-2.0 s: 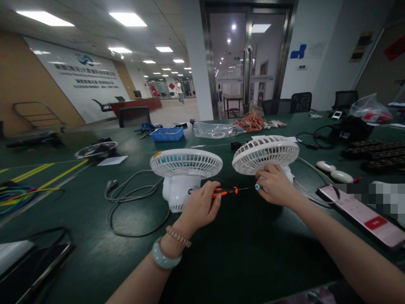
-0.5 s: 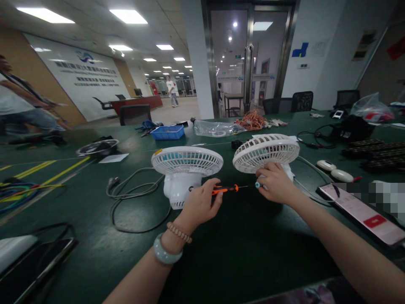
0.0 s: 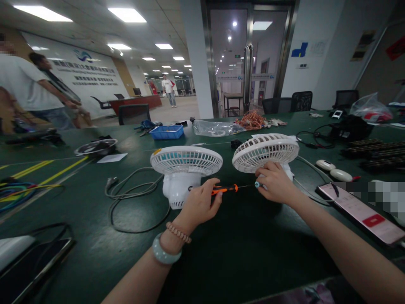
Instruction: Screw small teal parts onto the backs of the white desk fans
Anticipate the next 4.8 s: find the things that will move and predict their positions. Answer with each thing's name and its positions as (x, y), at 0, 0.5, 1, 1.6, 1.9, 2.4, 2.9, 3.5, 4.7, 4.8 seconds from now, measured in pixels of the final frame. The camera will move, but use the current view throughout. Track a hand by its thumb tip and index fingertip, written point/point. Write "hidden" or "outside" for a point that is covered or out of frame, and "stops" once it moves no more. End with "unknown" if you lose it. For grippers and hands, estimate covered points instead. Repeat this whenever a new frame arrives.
left hand: (219, 194)/(219, 181) (220, 194)/(220, 182) (219, 195)/(220, 184) (219, 194)/(219, 186) (218, 196)/(218, 185) (212, 192)/(214, 187) (210, 187)/(214, 188) (212, 200)/(215, 186) unknown

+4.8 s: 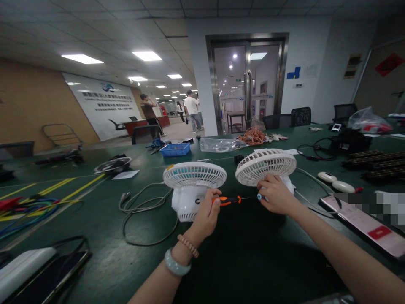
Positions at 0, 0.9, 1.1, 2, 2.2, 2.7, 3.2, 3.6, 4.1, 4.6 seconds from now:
left hand: (218, 200)/(221, 195) (219, 199)/(223, 199) (219, 199)/(223, 199) (219, 211)/(222, 196) (219, 210)/(221, 197) (220, 201)/(223, 196) (219, 200)/(222, 199) (218, 205)/(221, 200) (221, 201)/(223, 197) (220, 199)/(221, 197)

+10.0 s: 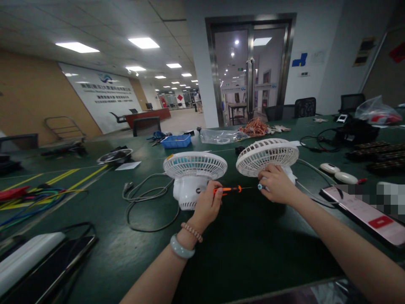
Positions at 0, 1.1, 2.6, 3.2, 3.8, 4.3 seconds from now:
left hand: (220, 189)/(222, 188) (220, 189)/(221, 184) (219, 189)/(221, 190) (221, 189)/(221, 191) (223, 189)/(219, 200) (222, 188)/(218, 201)

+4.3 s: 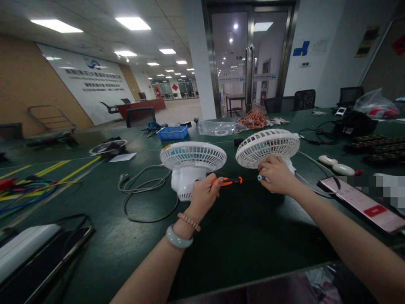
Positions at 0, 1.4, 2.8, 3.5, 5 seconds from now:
left hand: (221, 179)/(217, 192) (220, 179)/(218, 188) (219, 181)/(222, 175) (219, 180)/(223, 178) (221, 179)/(225, 179)

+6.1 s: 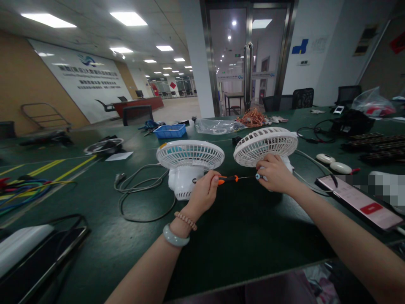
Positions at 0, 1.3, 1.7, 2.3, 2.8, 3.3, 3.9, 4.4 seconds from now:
left hand: (217, 178)/(220, 178) (218, 178)/(221, 175) (218, 178)/(221, 175) (218, 178)/(221, 176) (218, 178)/(221, 176) (221, 180)/(220, 182) (223, 181)/(223, 180) (223, 184)/(221, 180)

